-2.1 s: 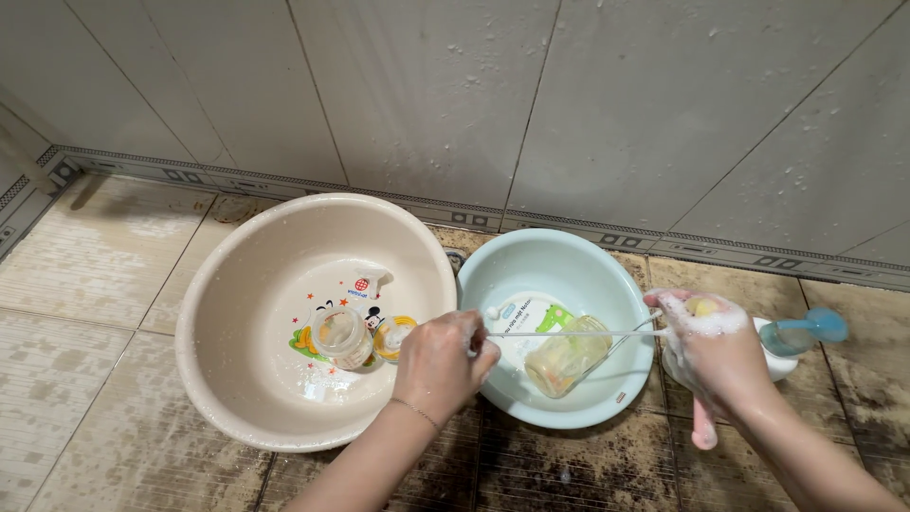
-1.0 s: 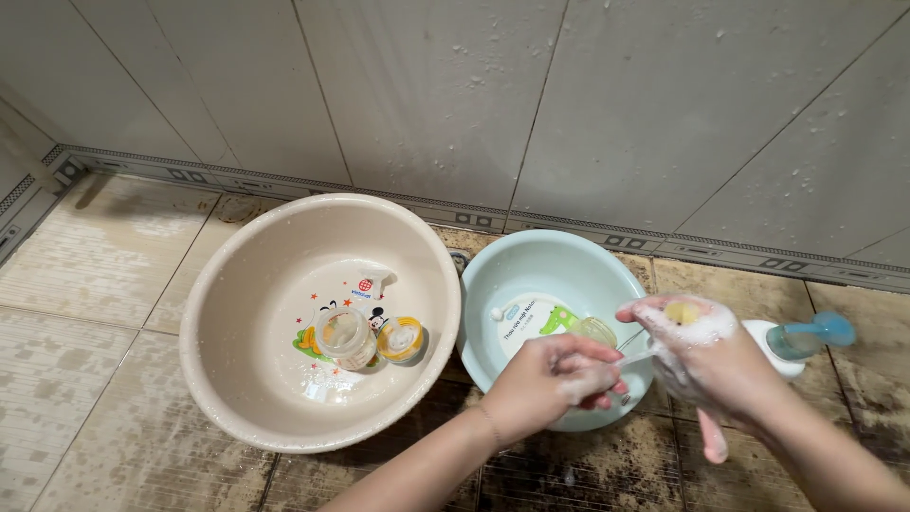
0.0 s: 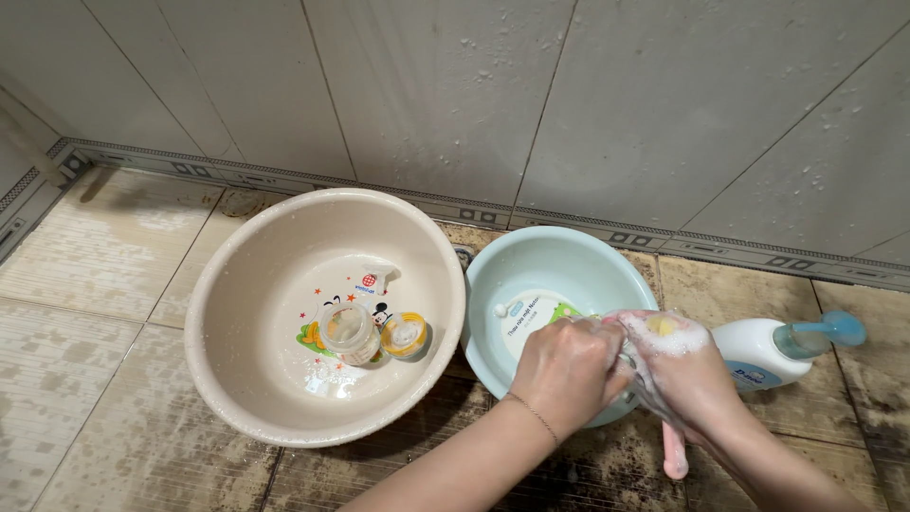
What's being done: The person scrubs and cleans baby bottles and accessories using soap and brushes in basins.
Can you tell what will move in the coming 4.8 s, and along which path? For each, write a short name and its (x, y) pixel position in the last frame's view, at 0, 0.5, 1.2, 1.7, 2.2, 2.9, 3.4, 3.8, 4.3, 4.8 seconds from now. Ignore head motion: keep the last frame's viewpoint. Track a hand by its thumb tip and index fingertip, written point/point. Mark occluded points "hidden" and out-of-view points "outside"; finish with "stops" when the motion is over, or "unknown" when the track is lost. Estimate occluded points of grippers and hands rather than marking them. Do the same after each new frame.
pink-handled yellow sponge brush: (668, 398) (694, 394) (738, 385) (719, 381) (669, 405) (723, 399) (784, 388) (737, 381) (660, 386) (663, 372)
clear flexible straw with white weight: (626, 358) (606, 343) (572, 327) (612, 332) (629, 365) (589, 346) (599, 336) (625, 346) (631, 371) (620, 360)
left hand: (623, 370)/(608, 341) (567, 346)/(553, 343) (455, 319)/(440, 320) (553, 390)/(549, 372) (629, 372)/(615, 362) (512, 345)/(502, 343) (471, 342)/(460, 340) (578, 413)/(576, 383) (632, 354)/(633, 385) (605, 317)/(605, 303)
right hand: (630, 322)/(613, 324) (650, 315)/(630, 322) (692, 305)/(671, 316) (675, 307)/(657, 312) (629, 333)/(612, 332) (678, 318)/(661, 325) (750, 304)/(722, 311) (691, 305)/(668, 311) (630, 320)/(603, 334) (647, 290)/(632, 332)

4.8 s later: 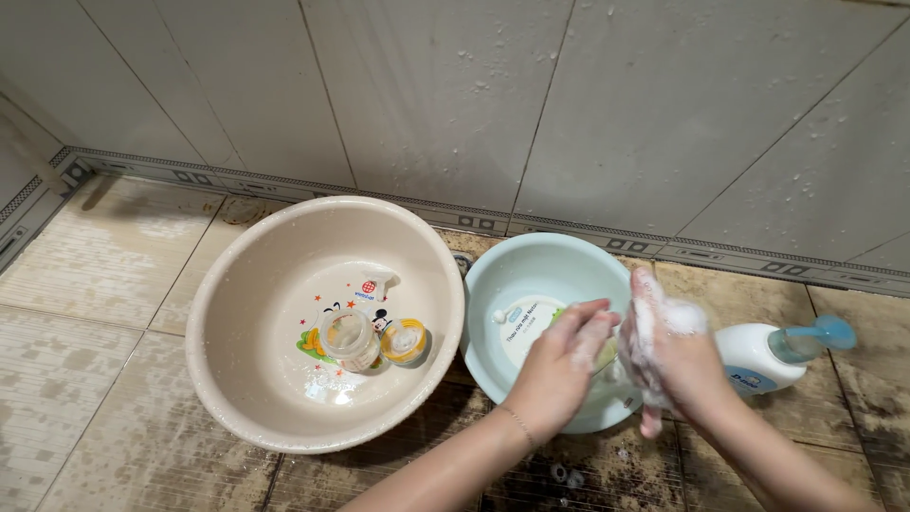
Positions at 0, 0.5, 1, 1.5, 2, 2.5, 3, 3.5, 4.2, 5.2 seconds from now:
pink-handled yellow sponge brush: (657, 373) (617, 398) (615, 426) (562, 346) (540, 310) stops
clear flexible straw with white weight: (617, 363) (587, 337) (529, 341) (551, 309) (549, 358) (558, 363) (563, 362) (575, 375) (539, 374) (553, 381)
thin wire straw brush with pink loop handle: (621, 351) (621, 351) (621, 351) (615, 353) (612, 354) (666, 310) (699, 364) (730, 378) (683, 357) (694, 374)
left hand: (601, 320)/(602, 306) (592, 315)/(608, 313) (478, 264)/(494, 259) (560, 290)/(593, 270) (565, 344)/(582, 362) (579, 361)/(591, 373) (571, 366)/(583, 361) (580, 382)/(594, 374) (556, 377)/(561, 383) (561, 397)/(571, 403)
right hand: (644, 294)/(629, 335) (602, 335)/(604, 348) (569, 376)/(567, 394) (560, 289)/(548, 305) (645, 320)/(667, 324) (671, 308)/(654, 300) (643, 385)/(619, 365) (644, 394)/(616, 368) (708, 372)/(685, 358) (686, 382)/(678, 378)

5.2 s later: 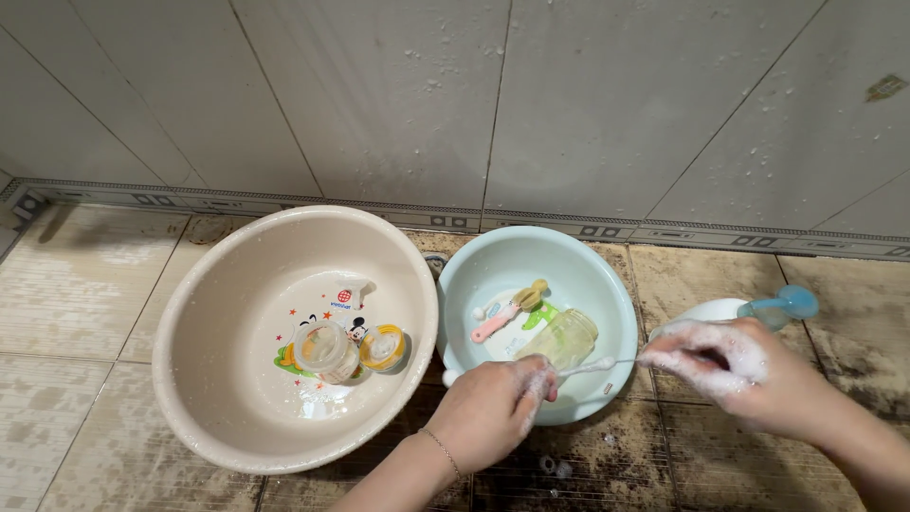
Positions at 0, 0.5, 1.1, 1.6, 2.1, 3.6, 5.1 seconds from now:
clear flexible straw with white weight: (523, 378) (530, 387) (533, 382) (561, 409) (563, 391) (603, 416) (603, 400)
thin wire straw brush with pink loop handle: (661, 357) (656, 372) (660, 324) (642, 336) (616, 345) (628, 328) (655, 322)
left hand: (532, 394)/(543, 398) (557, 401)/(555, 392) (547, 388)/(554, 404) (584, 414)/(588, 434) (578, 394)/(584, 416) (590, 463)/(600, 436) (570, 417)/(597, 435)
right hand: (655, 365)/(649, 361) (622, 384)/(605, 380) (705, 314)/(693, 313) (693, 277)/(674, 291) (631, 327)/(610, 335) (664, 272)/(656, 293) (708, 242)/(702, 262)

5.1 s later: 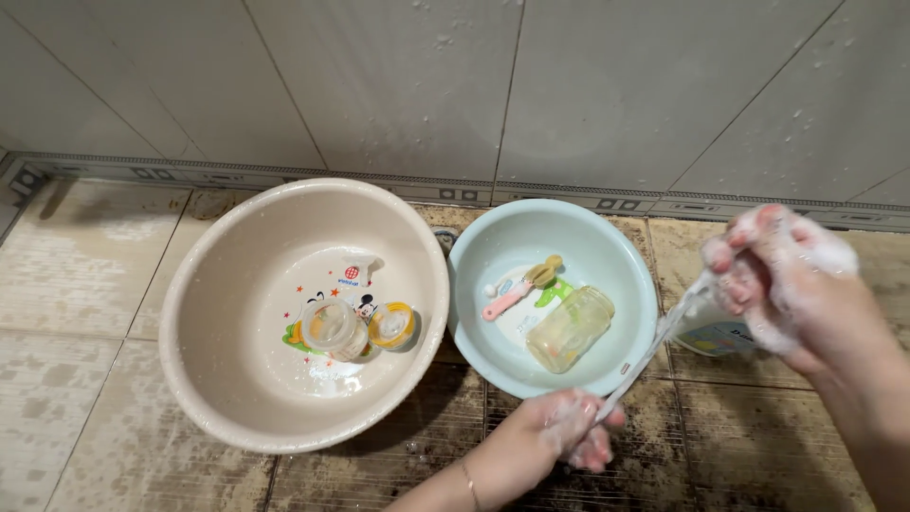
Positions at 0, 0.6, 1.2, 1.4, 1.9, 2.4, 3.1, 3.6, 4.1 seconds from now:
clear flexible straw with white weight: (626, 384) (631, 385) (616, 384) (618, 387) (611, 398) (593, 423) (574, 434) (573, 414) (557, 440)
thin wire straw brush with pink loop handle: (685, 303) (693, 295) (666, 295) (659, 300) (622, 337) (612, 356) (615, 360) (610, 347) (582, 356)
left hand: (590, 401)/(618, 419) (613, 429)/(613, 449) (595, 437)/(597, 435) (602, 452)/(602, 439) (607, 452)/(619, 432) (601, 421)/(619, 392) (596, 405)/(617, 387) (601, 364)/(623, 385) (596, 325)/(604, 350)
right hand: (751, 216)/(743, 239) (764, 196)/(742, 231) (725, 206)/(706, 238) (707, 216)/(688, 248) (644, 269)/(629, 295) (631, 292)/(614, 316) (636, 304)/(622, 341) (620, 306)/(587, 325) (598, 294)/(555, 294)

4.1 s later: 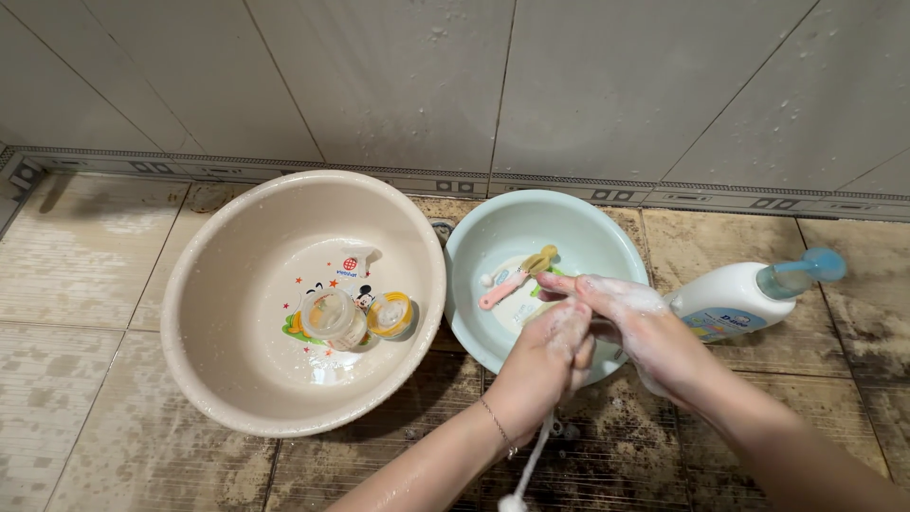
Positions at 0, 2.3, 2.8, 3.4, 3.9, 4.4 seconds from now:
clear flexible straw with white weight: (547, 424) (555, 383) (574, 390) (558, 382) (521, 401) (540, 429)
thin wire straw brush with pink loop handle: (572, 341) (538, 322) (563, 345) (530, 326) (543, 341) (587, 379)
left hand: (585, 311)/(594, 335) (522, 260)/(532, 296) (552, 295)/(564, 336) (515, 260)/(518, 303) (547, 298)/(570, 317) (599, 380)/(619, 400)

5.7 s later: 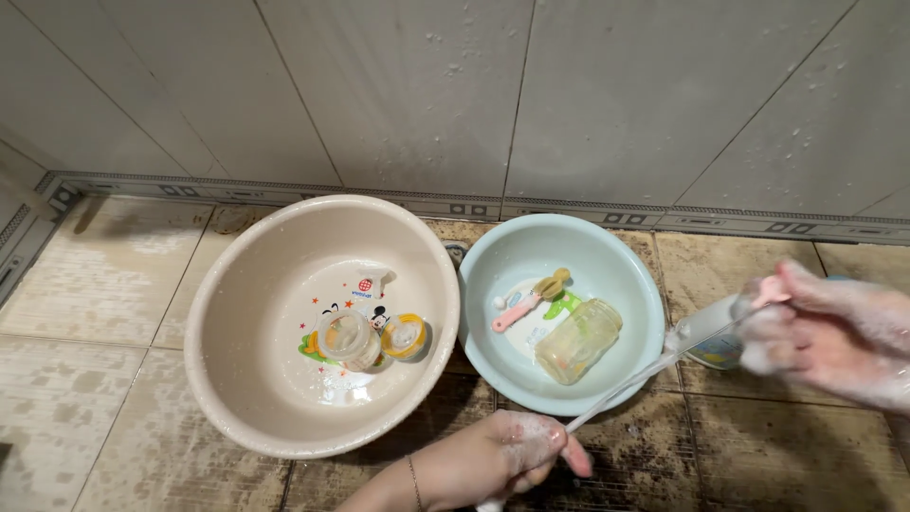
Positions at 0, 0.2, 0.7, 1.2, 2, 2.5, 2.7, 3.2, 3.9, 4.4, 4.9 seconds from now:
pink-handled yellow sponge brush: (532, 300) (532, 300) (532, 300) (532, 300) (534, 296) (574, 323) (599, 337) (669, 390) (673, 383) (776, 335) (797, 336)
clear flexible straw with white weight: (590, 414) (579, 408) (334, 354) (385, 385) stops
thin wire straw brush with pink loop handle: (690, 348) (730, 338) (718, 319) (658, 301) (557, 325) stops
clear flexible straw with white weight: (516, 290) (516, 290) (516, 290) (516, 290) (516, 290) (545, 293) (578, 311) (613, 349) (614, 356) (635, 351) (633, 359)
left hand: (560, 435)/(579, 473) (530, 437)/(532, 470) (344, 338)/(346, 343) (524, 313)/(518, 299) (538, 353)/(518, 322) (569, 285)/(572, 325) (594, 303)/(599, 331) (607, 348)/(602, 361) (610, 357)/(604, 361) (551, 379)/(549, 388) (537, 395)/(538, 401)
right hand: (784, 283)/(756, 313) (804, 277)/(776, 307) (818, 275)/(789, 307) (670, 293)/(663, 300) (544, 299)/(555, 275) (593, 271)/(582, 290) (610, 254)/(577, 282) (598, 302)/(596, 325) (602, 314)/(601, 313) (699, 261)/(689, 260) (713, 253)/(698, 260)

